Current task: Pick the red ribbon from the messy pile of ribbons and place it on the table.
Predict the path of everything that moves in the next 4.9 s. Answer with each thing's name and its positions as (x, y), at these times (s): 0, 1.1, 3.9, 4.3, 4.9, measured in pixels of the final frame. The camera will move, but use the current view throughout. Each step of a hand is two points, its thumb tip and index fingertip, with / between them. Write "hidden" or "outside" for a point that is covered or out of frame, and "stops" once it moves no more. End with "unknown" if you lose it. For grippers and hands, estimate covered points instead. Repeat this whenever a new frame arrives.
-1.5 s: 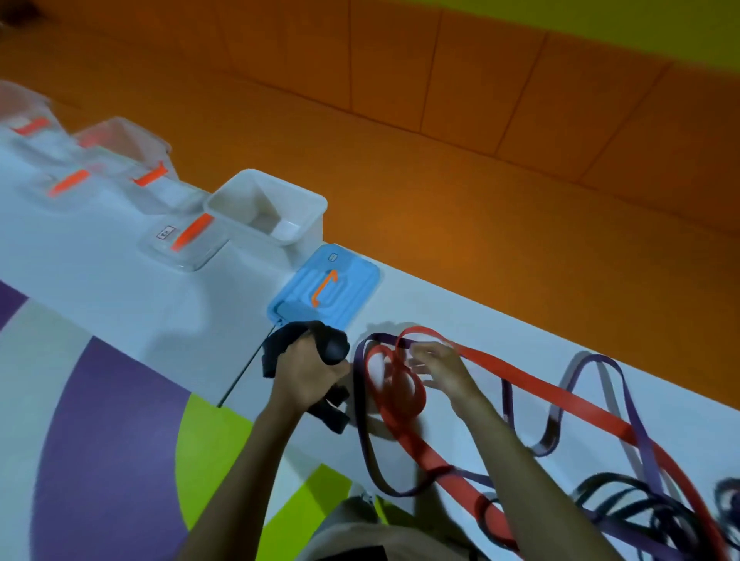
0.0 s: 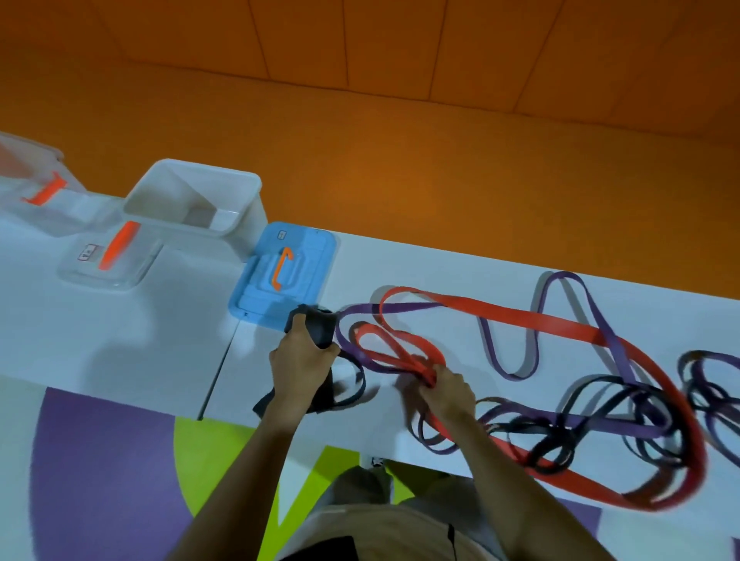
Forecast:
wide black ribbon: (314, 361) (356, 348) stops
red ribbon: (526, 370) (535, 340) (521, 372) (505, 371) (505, 371)
left hand: (334, 344)/(309, 320) (524, 313)/(508, 308) (518, 390)/(505, 358) (569, 404)/(556, 383) (537, 431)/(531, 419)
right hand: (419, 380)/(434, 378) (504, 353)/(525, 319) (714, 432)/(707, 438) (705, 444)/(712, 441) (626, 456)/(616, 446)

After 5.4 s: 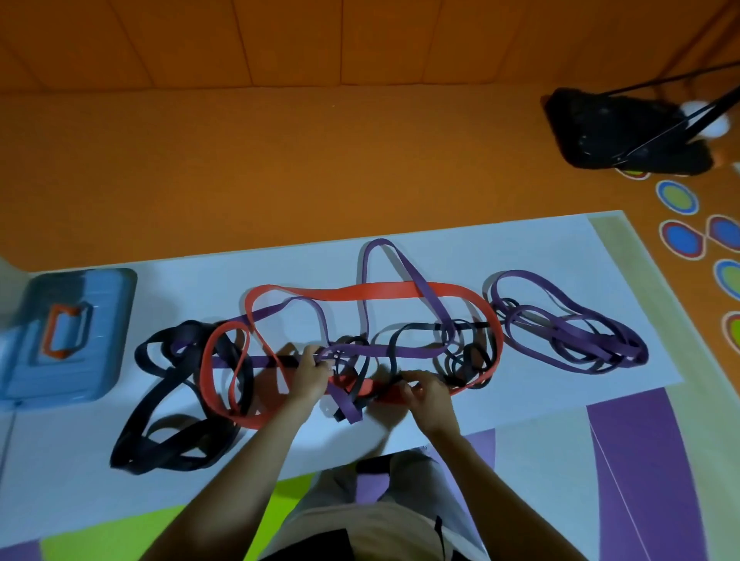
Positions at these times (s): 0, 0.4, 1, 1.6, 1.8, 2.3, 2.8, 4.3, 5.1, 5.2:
purple ribbon: (358, 341) (356, 340) (359, 334) (362, 330) (361, 329) (361, 329) (361, 329) (368, 327) (358, 324) (356, 326)
thin black ribbon: (428, 361) (421, 363) (461, 345) (427, 350) (435, 351) (453, 347) (446, 344) (435, 351) (425, 351) (424, 351)
left hand: (323, 365)/(328, 354) (343, 369)/(342, 355) (354, 358)/(347, 386) (360, 345)/(336, 328) (416, 342)/(393, 326) (413, 340)/(410, 327) (450, 334)/(426, 324) (364, 327)/(346, 323) (356, 309)/(330, 340) (353, 313)/(333, 345)
right hand: (403, 384)/(399, 379) (364, 380)/(372, 378) (487, 305)/(478, 303) (437, 361)/(452, 328) (462, 346)/(457, 330) (503, 328)/(510, 319) (497, 329)/(502, 327) (497, 307)/(498, 308) (423, 367)/(436, 331) (436, 366)/(438, 331)

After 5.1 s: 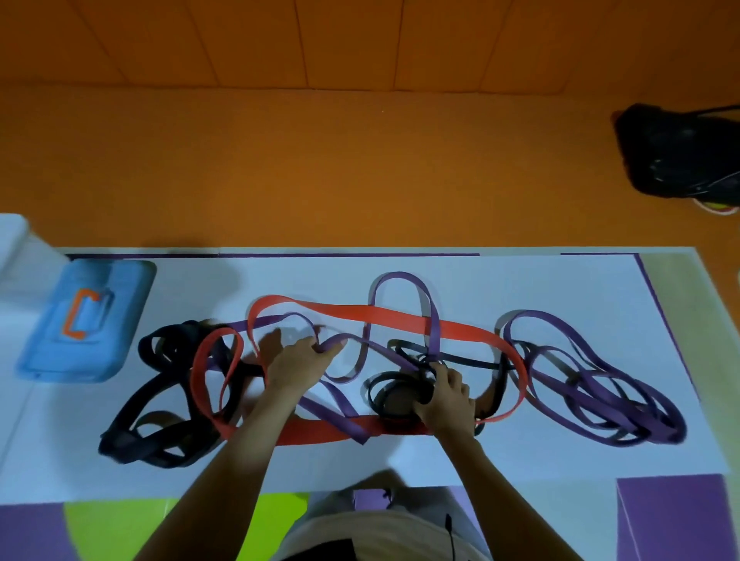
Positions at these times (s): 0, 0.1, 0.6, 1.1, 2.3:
purple ribbon: (347, 349) (345, 351) (351, 349) (351, 342) (376, 352)
thin black ribbon: (416, 387) (415, 387) (425, 390) (450, 370) (434, 353)
left hand: (344, 336)/(315, 362) (341, 339)/(317, 368) (349, 335)/(349, 347) (325, 316)/(330, 329) (348, 320)/(346, 336)
right hand: (412, 404)/(432, 367) (425, 405)/(435, 367) (438, 390)/(446, 387) (486, 367)/(507, 373) (515, 338)/(501, 347)

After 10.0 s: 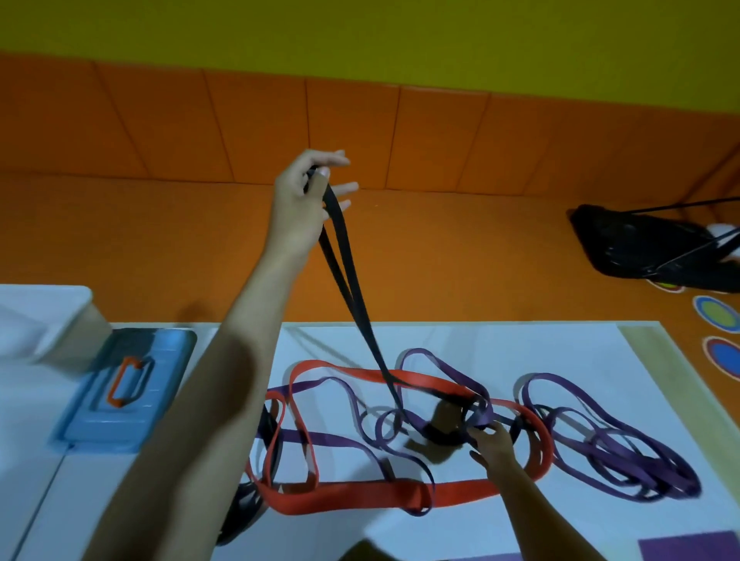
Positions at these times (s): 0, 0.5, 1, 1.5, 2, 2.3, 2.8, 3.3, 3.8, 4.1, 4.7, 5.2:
purple ribbon: (382, 422) (394, 420) (407, 409) (416, 409) (409, 409) (380, 403) (391, 408) (395, 412) (383, 411) (385, 413) (391, 412) (383, 414)
thin black ribbon: hidden hidden (398, 378) (395, 371) (491, 394) (524, 388) (479, 398) (479, 413) (468, 416) (470, 417) (465, 419) (474, 433)
right hand: (472, 431)/(480, 424) (480, 430)/(470, 431) (473, 367)/(465, 358) (447, 370)/(427, 370) (524, 372)/(528, 391) (626, 352)/(637, 382) (484, 409)/(492, 428) (520, 410)/(511, 376) (504, 387)/(503, 385) (503, 394)/(506, 396) (508, 463)/(496, 413) (548, 440)/(550, 435)

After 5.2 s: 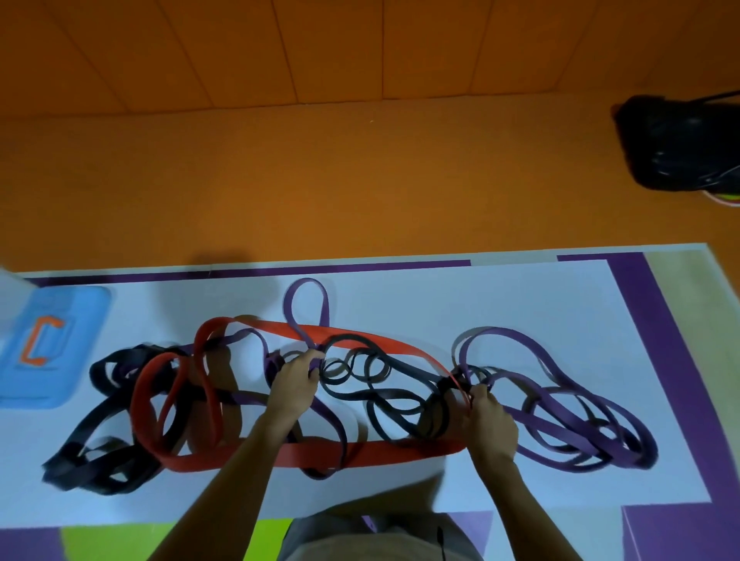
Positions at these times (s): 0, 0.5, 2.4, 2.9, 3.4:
red ribbon: (289, 399) (277, 400) hidden hidden (230, 401)
purple ribbon: (303, 370) (299, 372) hidden (212, 374) (238, 364)
left hand: (313, 367)/(322, 354) (307, 352)/(317, 338) unknown
right hand: (467, 404)/(474, 398) (443, 412)/(451, 396) unknown

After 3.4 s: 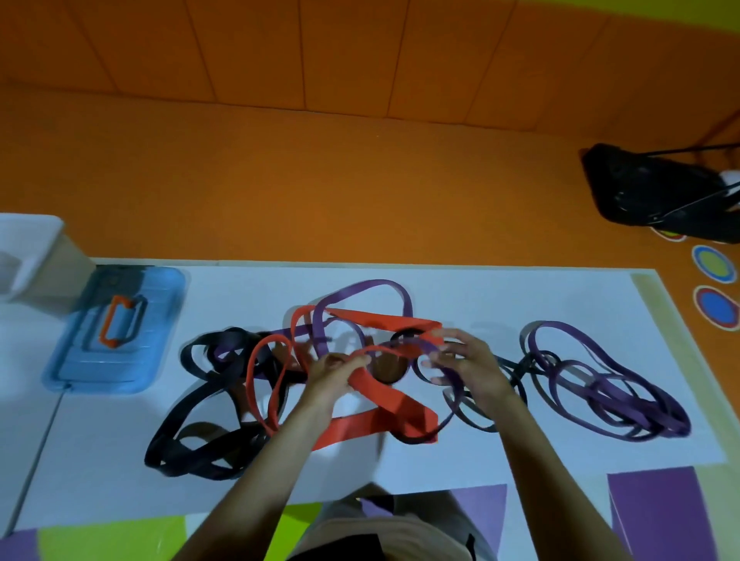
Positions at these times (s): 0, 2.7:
red ribbon: (345, 382) (323, 367)
purple ribbon: (382, 341) (401, 332)
left hand: (369, 360)/(363, 364) (325, 368)/(280, 343)
right hand: (430, 356)/(432, 337) (373, 388)/(379, 358)

